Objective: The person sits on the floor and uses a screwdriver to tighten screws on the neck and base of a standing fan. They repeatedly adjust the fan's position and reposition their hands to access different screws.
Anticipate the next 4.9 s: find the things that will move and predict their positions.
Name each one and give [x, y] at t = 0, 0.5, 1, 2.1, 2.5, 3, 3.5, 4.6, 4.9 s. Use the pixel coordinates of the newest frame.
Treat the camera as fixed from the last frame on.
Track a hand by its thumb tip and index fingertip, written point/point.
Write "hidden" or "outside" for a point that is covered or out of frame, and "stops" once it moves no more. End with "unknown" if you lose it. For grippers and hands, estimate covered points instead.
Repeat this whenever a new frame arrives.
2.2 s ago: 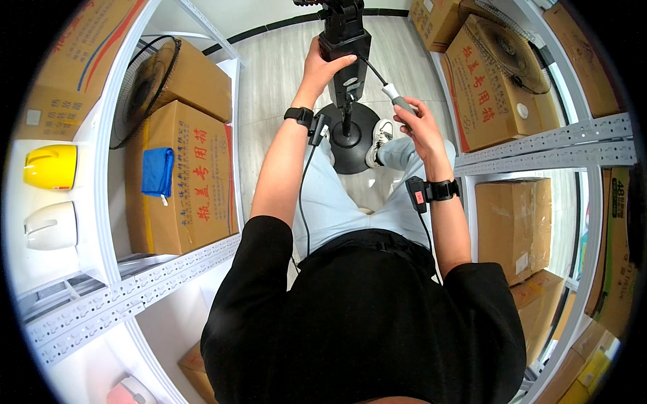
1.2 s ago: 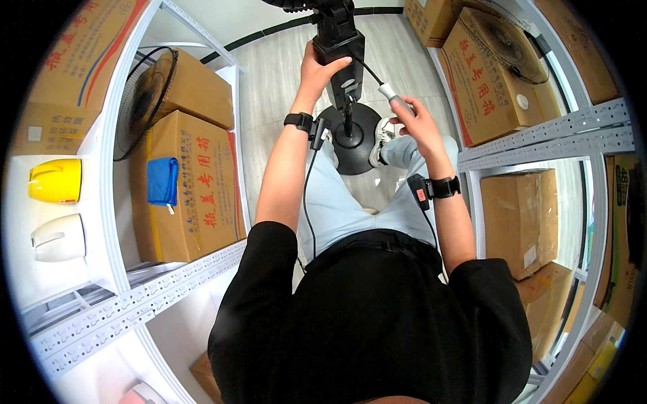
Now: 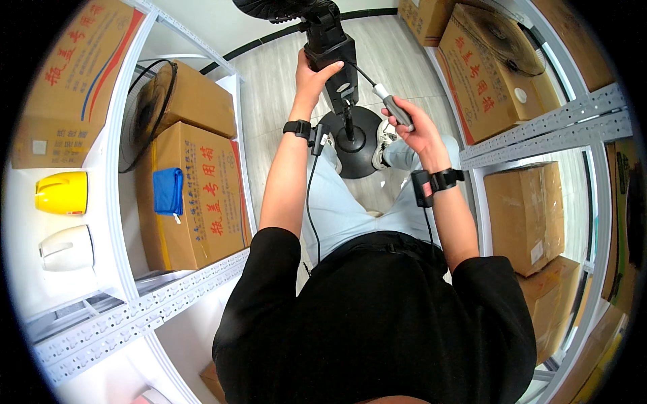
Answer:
gray and white screwdriver: [380, 91] [380, 91] [388, 85] [386, 56] [386, 54] [394, 71] [371, 68] [367, 65] [391, 92]
left hand: [343, 64]/[323, 48] [343, 63]/[324, 48] [345, 47]/[317, 26] [347, 43]/[321, 27] [349, 43]/[322, 29] [349, 42]/[323, 29] [351, 41]/[325, 26] [351, 42]/[323, 28] [348, 78]/[307, 44]
right hand: [395, 100]/[389, 101] [389, 104]/[385, 103] [394, 100]/[397, 91] [401, 70]/[403, 63] [395, 69]/[403, 58] [407, 89]/[411, 74] [385, 89]/[388, 70] [383, 88]/[385, 68] [400, 114]/[405, 97]

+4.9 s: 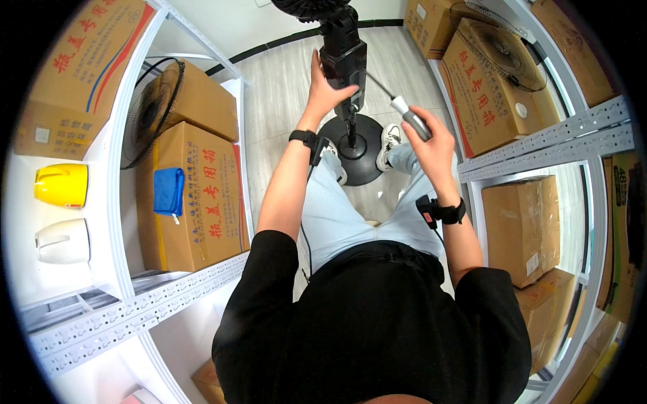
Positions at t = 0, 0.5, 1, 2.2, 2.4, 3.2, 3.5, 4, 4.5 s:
gray and white screwdriver: [399, 104] [374, 110] [371, 110] [395, 123] [389, 121] [390, 119] [385, 116] stops
left hand: [356, 87]/[318, 51] [355, 85]/[336, 77] [354, 85]/[336, 76] [354, 86]/[335, 78] stops
right hand: [406, 125]/[412, 109] [383, 128]/[387, 112] [384, 128]/[383, 115] [400, 133]/[402, 125] [394, 130]/[397, 123] [392, 133]/[397, 122] [387, 131]/[393, 118] [394, 119]/[389, 119] [389, 122]/[393, 119]

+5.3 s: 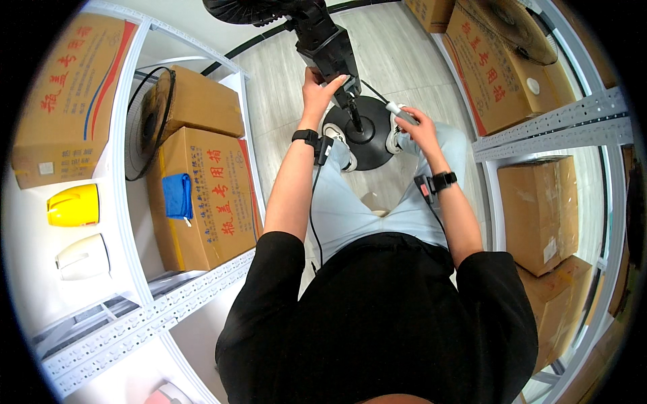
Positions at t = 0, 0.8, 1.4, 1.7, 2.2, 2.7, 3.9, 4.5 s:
gray and white screwdriver: [392, 107] [362, 118] [362, 116] [361, 120] [362, 120] [363, 115] [362, 115] [375, 133]
left hand: [344, 76]/[326, 70] [344, 77]/[326, 69] [345, 77]/[327, 69] [345, 76]/[326, 70] [345, 77]/[326, 71] [344, 77]/[326, 71] [340, 78]/[327, 72] [339, 112]/[328, 91]
right hand: [396, 120]/[400, 112] [369, 128]/[370, 124] [369, 132]/[371, 118] [368, 127]/[368, 123] [364, 133]/[371, 121] [372, 131]/[371, 118] [366, 129]/[370, 114] [377, 144]/[381, 132]

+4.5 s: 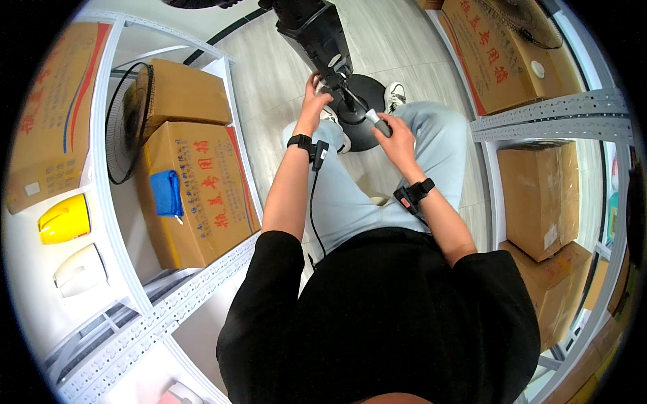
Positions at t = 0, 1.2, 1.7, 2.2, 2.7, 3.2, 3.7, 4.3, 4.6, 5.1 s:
gray and white screwdriver: [372, 115] [359, 108] [356, 112] [359, 109] [358, 107] [362, 109] [379, 100] [377, 93] stops
right hand: [374, 128]/[379, 114] [365, 121]/[367, 107] [360, 125]/[363, 111] [363, 123]/[365, 109] [363, 121]/[364, 106] [366, 122]/[368, 108] [381, 112]/[386, 99] [380, 104]/[382, 90] [383, 101]/[384, 87] [379, 105]/[382, 92]

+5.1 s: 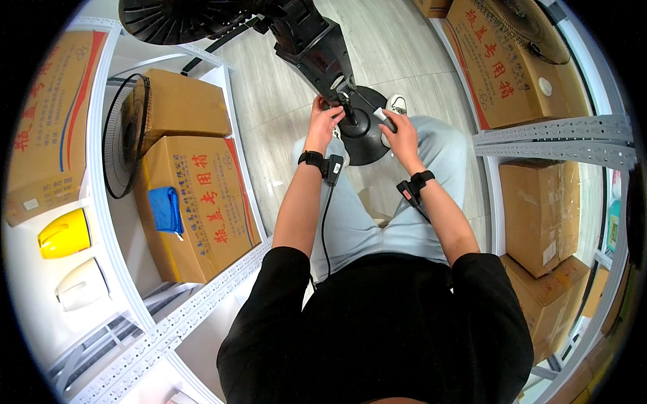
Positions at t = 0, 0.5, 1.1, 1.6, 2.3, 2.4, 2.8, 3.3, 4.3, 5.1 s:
black standing fan: [317, 55] [318, 53] [315, 56] [314, 59] [314, 58] [315, 57] [318, 57] [320, 55] [320, 50] [297, 44]
gray and white screwdriver: [380, 113] [382, 110] [382, 111] [379, 113] [381, 112] [382, 113] [381, 113] [385, 120] [432, 128] [424, 130]
left hand: [341, 109]/[328, 94] [341, 109]/[328, 94] [342, 109]/[328, 94] [341, 110]/[328, 94] [341, 110]/[328, 94] [341, 110]/[328, 94] [342, 109]/[328, 93] [336, 103]/[321, 82] [303, 8]/outside outside
right hand: [383, 125]/[386, 112] [387, 123]/[388, 108] [385, 122]/[387, 109] [384, 117]/[383, 114] [391, 115]/[388, 118] [390, 115]/[387, 117] [390, 118]/[386, 120] [390, 128]/[391, 125] [437, 143]/[430, 139] [430, 146]/[423, 137]

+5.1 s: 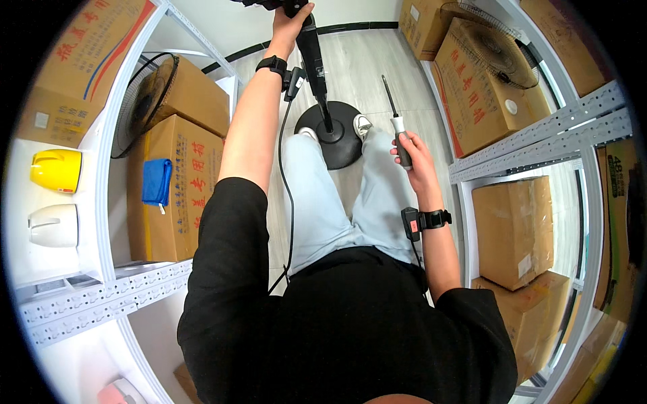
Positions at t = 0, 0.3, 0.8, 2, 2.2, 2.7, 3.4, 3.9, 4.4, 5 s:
black standing fan: [310, 53] [308, 50] [306, 45] [314, 37] [320, 35] [335, 33] [336, 18] [335, 20] [346, 19] [346, 19]
gray and white screwdriver: [398, 125] [396, 124] [370, 115] [337, 27] [342, 21] [356, 22] outside outside [494, 93] [521, 116]
left hand: [310, 6]/[298, 3] [310, 10]/[298, 7] [311, 20]/[294, 5] [323, 11]/[306, 1] [331, 6]/[305, 0] [343, 10]/outside outside outside outside outside
right hand: [403, 136]/[398, 133] [399, 135]/[394, 133] [374, 123]/[371, 123] [320, 30]/[327, 32] [330, 25]/[335, 30] [347, 24]/[349, 32] outside outside [484, 86]/[482, 93] [508, 114]/[511, 120]

